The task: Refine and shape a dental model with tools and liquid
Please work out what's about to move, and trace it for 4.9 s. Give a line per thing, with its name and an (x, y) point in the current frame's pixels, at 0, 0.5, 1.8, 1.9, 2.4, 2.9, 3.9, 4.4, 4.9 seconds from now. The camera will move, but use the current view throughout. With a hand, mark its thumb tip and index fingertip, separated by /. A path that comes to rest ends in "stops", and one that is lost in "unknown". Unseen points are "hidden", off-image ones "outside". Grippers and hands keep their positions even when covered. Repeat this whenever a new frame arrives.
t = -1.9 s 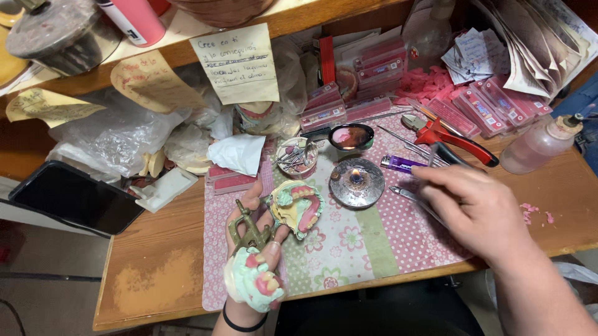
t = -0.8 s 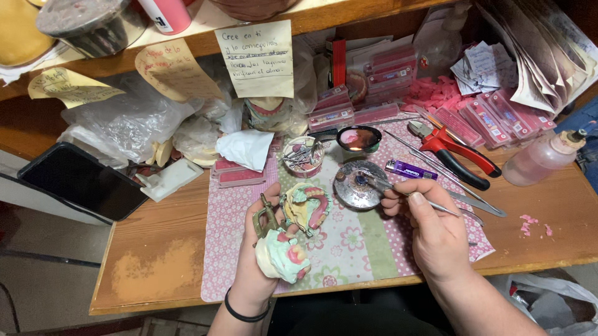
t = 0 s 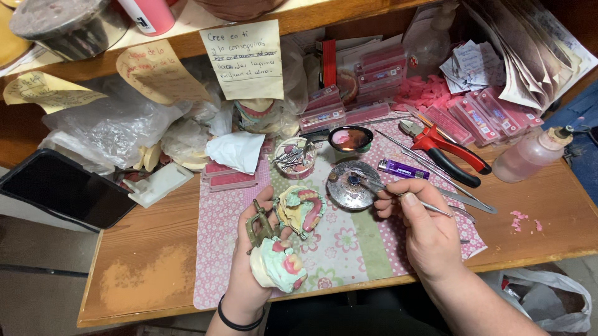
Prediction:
slim metal wax carver: (402, 195) (402, 197) (413, 170) (411, 170) (407, 190) (354, 245) (359, 244) (360, 242) (400, 213)
left hand: (286, 241)/(267, 205) (280, 237)/(266, 205) (292, 246)/(266, 200) (290, 244)/(268, 198) (281, 238)/(269, 204) (274, 230)/(267, 196) (289, 242)/(267, 193) (291, 246)/(268, 199) (289, 241)/(268, 199)
right hand: (406, 196)/(391, 189) (407, 196)/(392, 190) (413, 167)/(399, 158) (409, 167)/(397, 161) (405, 188)/(393, 182) (351, 249)/(340, 242) (356, 245)/(346, 240) (357, 243)/(347, 238) (394, 211)/(384, 202)

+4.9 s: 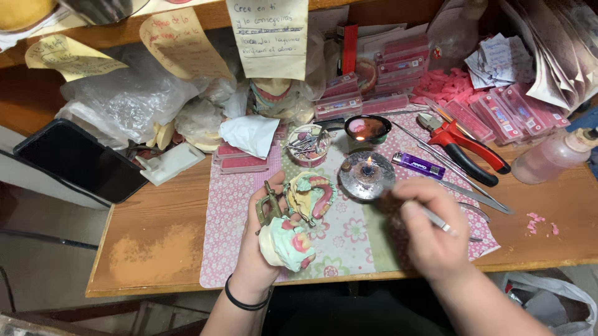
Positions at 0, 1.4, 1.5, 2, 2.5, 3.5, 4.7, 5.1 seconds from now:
slim metal wax carver: (416, 207) (402, 188) (387, 193) (380, 201) (376, 203) (455, 154) (437, 155) (437, 155)
left hand: (300, 227)/(280, 184) (293, 225)/(276, 187) (297, 235)/(274, 187) (284, 221)/(272, 189) (293, 230)/(273, 188) (290, 223)/(276, 186) (295, 225)/(276, 186) (294, 220)/(281, 179)
right hand: (410, 204)/(399, 195) (403, 181)/(389, 184) (392, 187)/(380, 190) (383, 200)/(372, 201) (379, 203)/(368, 203) (459, 151)/(445, 145) (419, 197)/(441, 162) (420, 193)/(422, 191)

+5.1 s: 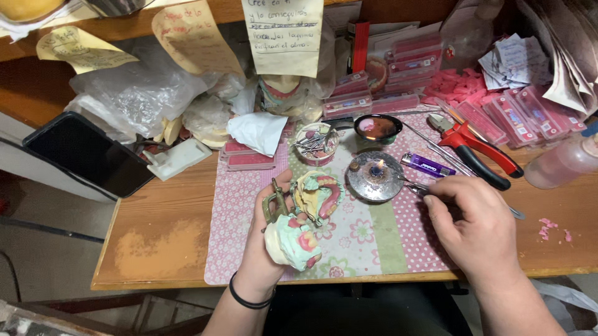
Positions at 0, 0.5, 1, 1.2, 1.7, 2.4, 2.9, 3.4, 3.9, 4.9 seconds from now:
left hand: (301, 220)/(288, 177) (303, 223)/(286, 185) (303, 224)/(286, 186) (303, 223)/(285, 184) (302, 226)/(286, 186) (306, 229)/(286, 186) (305, 228)/(285, 184) (298, 225)/(282, 185) (277, 203)/(284, 177) (304, 226)/(287, 177)
right hand: (429, 195)/(432, 193) (429, 196)/(434, 187) (430, 197)/(441, 181) (433, 200)/(450, 172) (400, 205)/(408, 169) (392, 196)/(391, 189) (389, 202)/(400, 190) (393, 201)/(403, 184) (389, 206)/(398, 184) (377, 211)/(385, 193)

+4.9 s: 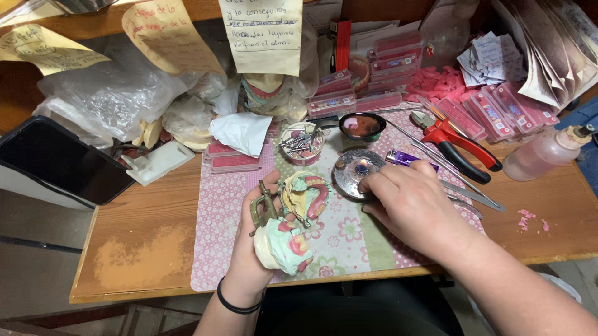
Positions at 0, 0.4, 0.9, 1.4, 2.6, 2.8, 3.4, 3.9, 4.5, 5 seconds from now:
dental models on brass hinged articulator: (285, 217) (285, 218) (283, 219) (282, 218) (283, 216) (283, 216) (279, 213) (271, 219) (268, 200) (276, 195)
left hand: (291, 226)/(273, 177) (290, 224)/(272, 177) (283, 223)/(273, 179) (284, 229)/(270, 179) (301, 248)/(268, 181) (296, 238)/(269, 181) (302, 253)/(264, 182) (275, 229)/(265, 190) (266, 177)/(271, 176) (283, 183)/(283, 173)
right hand: (365, 209)/(371, 191) (376, 200)/(389, 198) (368, 106)/(390, 120) (361, 112)/(378, 113) (365, 109)/(372, 104) (366, 115)/(376, 109) (394, 99)/(385, 76) (439, 155)/(438, 146) (422, 180)/(425, 183) (417, 183)/(444, 206)

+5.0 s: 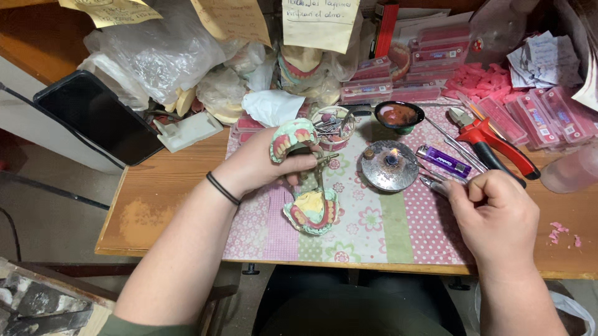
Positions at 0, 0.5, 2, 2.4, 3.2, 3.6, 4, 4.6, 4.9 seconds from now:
slim metal wax carver: (465, 154) (465, 154) hidden hidden (397, 229) (397, 228) (396, 238) (384, 208) (383, 209)
left hand: (316, 164)/(316, 154) (301, 155)/(305, 132) (279, 218)/(269, 207) (300, 226)/(293, 213) (327, 227)/(319, 221) (327, 226)/(320, 221) (330, 227)/(318, 225) (330, 226)/(318, 227) (336, 224)/(316, 226)
right hand: (453, 181)/(481, 207) (453, 177)/(459, 193) (492, 172)/(491, 169) (509, 174)/(501, 153) (369, 231)/(385, 230) (370, 231)/(386, 233) (366, 238)/(377, 243) (353, 218)/(369, 214) (354, 219)/(369, 210)

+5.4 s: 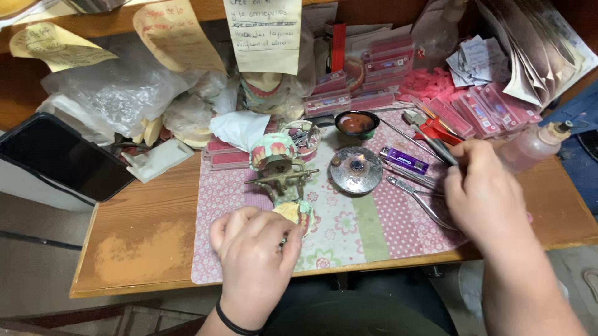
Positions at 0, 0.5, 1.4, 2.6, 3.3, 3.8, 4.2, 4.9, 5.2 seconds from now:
dental models on brass hinged articulator: (282, 184) (282, 184) (282, 184) (282, 184) (281, 185) (278, 190) (292, 181) (297, 187) (294, 186)
slim metal wax carver: (439, 149) (419, 157) stops
plastic torch bottle with pink liquid: (530, 148) (530, 148) (530, 148) (497, 184) (357, 246) (475, 179) (525, 154) stops
left hand: (302, 225)/(293, 237) (224, 199)/(222, 199) (252, 215)/(235, 225) (268, 228)/(260, 224) (282, 186)/(269, 150) (274, 171)/(273, 182) (283, 160)/(292, 167) (305, 174)/(299, 157) (313, 183)/(304, 161)
right hand: (455, 171)/(458, 153) (441, 168)/(439, 163) (447, 183)/(450, 184) (475, 186)/(531, 161) (353, 265)/(363, 225) (459, 192)/(491, 157) (512, 160)/(536, 140) (414, 188)/(418, 186) (431, 171)/(410, 163)

